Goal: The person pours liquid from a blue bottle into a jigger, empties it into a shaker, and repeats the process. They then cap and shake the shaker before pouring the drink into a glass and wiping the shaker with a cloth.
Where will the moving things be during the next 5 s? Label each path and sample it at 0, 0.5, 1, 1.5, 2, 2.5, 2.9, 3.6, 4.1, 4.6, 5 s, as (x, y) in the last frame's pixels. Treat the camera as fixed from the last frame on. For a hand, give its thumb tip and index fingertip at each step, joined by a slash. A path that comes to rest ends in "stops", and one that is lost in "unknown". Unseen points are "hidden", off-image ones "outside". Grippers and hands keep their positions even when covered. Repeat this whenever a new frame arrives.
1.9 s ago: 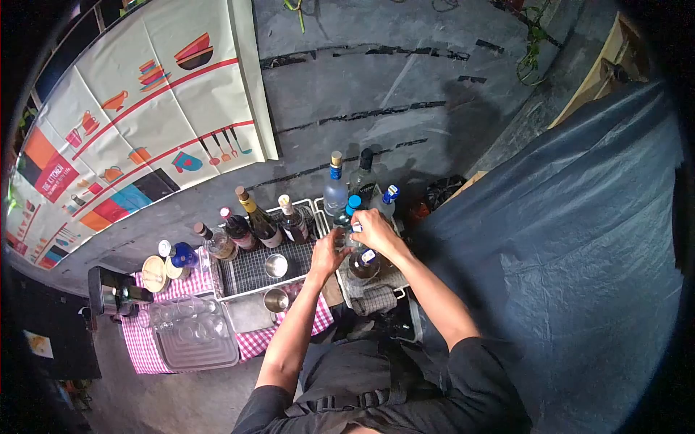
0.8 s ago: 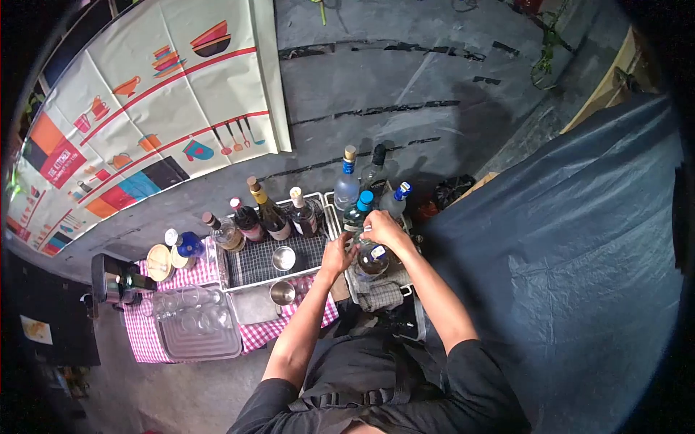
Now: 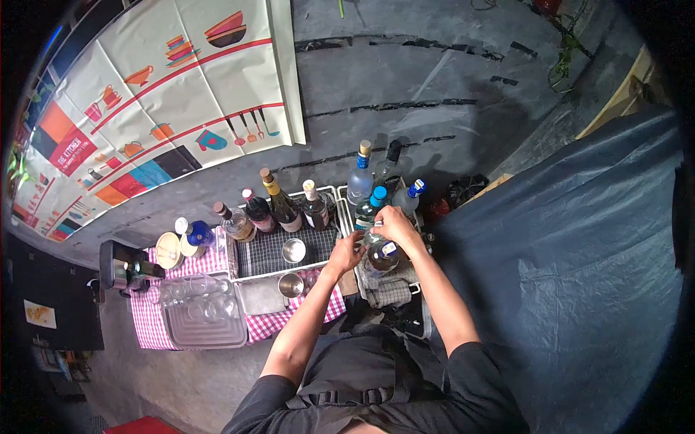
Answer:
blue bottle: (201, 234) (201, 234) (201, 234) (201, 234) (201, 234) (201, 234) (201, 234) (185, 229) (148, 323) (246, 380) (268, 403)
silver cap of the blue bottle: (182, 226) (182, 226) (182, 226) (182, 226) (182, 226) (182, 226) (182, 226) (170, 219) (118, 303) (223, 357) (268, 408)
left hand: (367, 247)/(362, 231) (312, 282)/(303, 285) (253, 321)/(248, 326) (231, 330)/(226, 337) (247, 340)/(240, 346) (229, 333)/(222, 338) (190, 254)/(170, 237) (188, 238)/(176, 220) (153, 343)/(141, 295) (267, 402)/(248, 372) (281, 423)/(262, 393)
right hand: (371, 231)/(378, 221) (362, 237)/(365, 236) (283, 294)/(283, 293) (246, 311)/(264, 328) (295, 319)/(310, 337) (283, 322)/(293, 336) (210, 338)/(212, 313) (231, 345)/(242, 329) (191, 353)/(189, 312) (265, 410)/(263, 391) (258, 411)/(273, 385)

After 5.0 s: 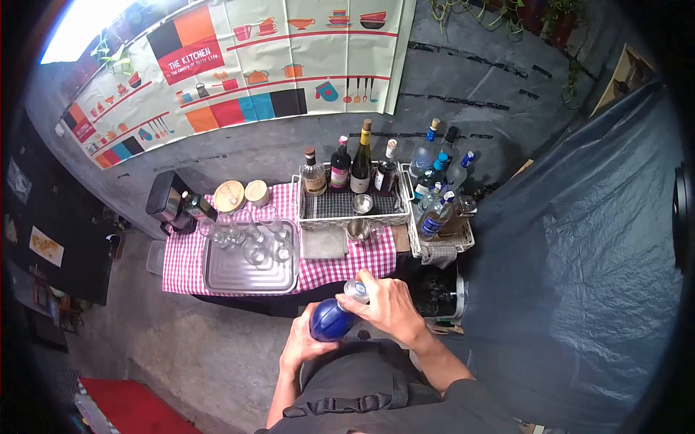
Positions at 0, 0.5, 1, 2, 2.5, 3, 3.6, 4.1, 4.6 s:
blue bottle: (331, 320) (299, 298) (303, 288) (332, 241) (327, 236) (318, 238) (323, 244) stops
silver cap of the blue bottle: (356, 292) (320, 276) (327, 268) (404, 229) (392, 235) (393, 230) (395, 223) stops
clear glass jigger: (378, 230) (378, 230) (378, 230) (378, 230) (378, 230) (380, 227) (354, 217) (357, 218) (360, 221)
left hand: (341, 344)/(329, 307) (303, 320)/(301, 285) (299, 310)/(306, 278) (345, 259)/(333, 231) (344, 251)/(328, 226) (333, 253)/(318, 229) (331, 258)/(320, 238) (328, 263)/(316, 245) (330, 258)/(315, 248)
right hand: (341, 300)/(359, 276) (312, 290)/(313, 255) (319, 286)/(311, 256) (395, 234)/(402, 225) (385, 243)/(393, 226) (374, 238)/(382, 222) (355, 232)/(351, 209) (358, 233)/(354, 211) (360, 234)/(356, 215)

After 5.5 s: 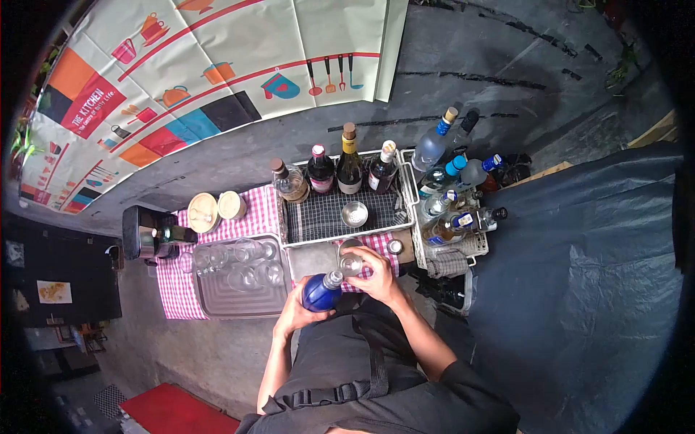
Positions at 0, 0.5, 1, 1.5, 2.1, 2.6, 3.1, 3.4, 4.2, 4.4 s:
clear glass jigger: (351, 264) (374, 259) (360, 256) (349, 263) stops
left hand: (334, 315)/(324, 280) (323, 317)/(309, 285) (322, 318)/(306, 285) (324, 314)/(309, 284) (322, 314)/(308, 288) (323, 314)/(307, 289) (320, 314)/(304, 291) (321, 314)/(305, 291) (322, 314)/(307, 286) (325, 314)/(317, 281)
right hand: (346, 277)/(345, 250) (365, 268)/(371, 244) (358, 266)/(356, 241) (350, 273)/(347, 249) stops

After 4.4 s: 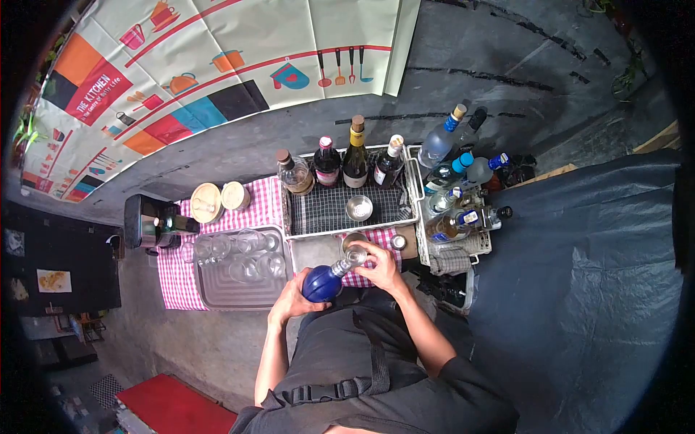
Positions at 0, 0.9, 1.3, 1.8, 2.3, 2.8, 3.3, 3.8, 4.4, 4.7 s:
right hand: (353, 269)/(350, 244) (360, 260)/(358, 233) (357, 265)/(353, 242) (359, 265)/(353, 243) (359, 266)/(350, 244) (359, 266)/(351, 244) (353, 266)/(351, 245) (361, 260)/(363, 234) (357, 263)/(354, 239) (356, 264)/(350, 240)

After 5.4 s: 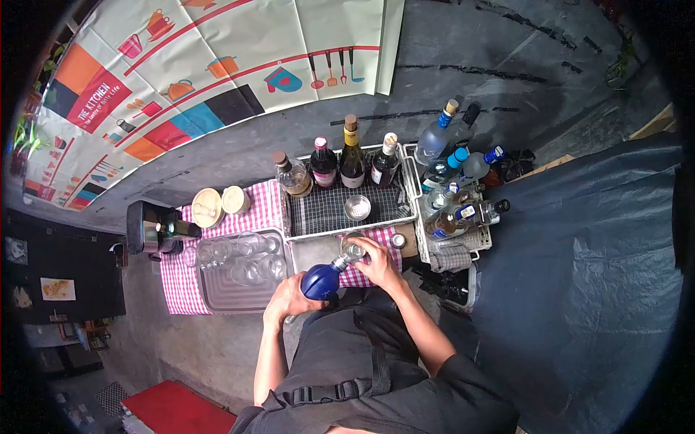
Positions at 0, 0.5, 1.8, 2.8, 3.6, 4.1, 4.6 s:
clear glass jigger: (354, 252) (354, 253) (362, 248) (355, 251) (354, 254) (355, 254) (369, 247)
right hand: (356, 262)/(351, 239) (356, 263)/(349, 241) (360, 257)/(359, 231) (354, 262)/(351, 239) (356, 263)/(349, 243) (355, 263)/(351, 242) (362, 257)/(364, 232)

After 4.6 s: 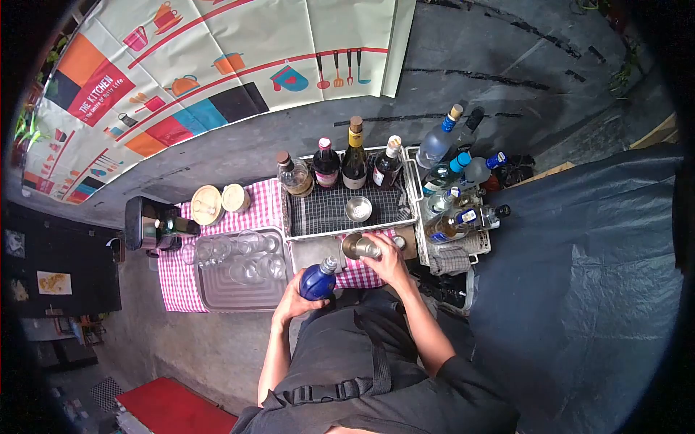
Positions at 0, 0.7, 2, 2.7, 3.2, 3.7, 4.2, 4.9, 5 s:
clear glass jigger: (369, 248) (360, 249) (355, 256) (355, 256) (356, 255) (364, 250) (359, 249) (354, 254) (354, 254)
left hand: (326, 304)/(320, 272) (325, 306)/(317, 275) (321, 308)/(310, 283) (320, 307)/(308, 286) (323, 306)/(317, 274) (322, 305)/(315, 273) (323, 305)/(316, 274) (321, 305)/(312, 277) (322, 307)/(313, 279)
right hand: (362, 258)/(365, 234) (361, 260)/(355, 234) (357, 265)/(349, 245) (358, 266)/(349, 246) (351, 268)/(348, 247) (359, 259)/(360, 232) (357, 261)/(354, 236) (355, 263)/(349, 243) (356, 264)/(349, 245)

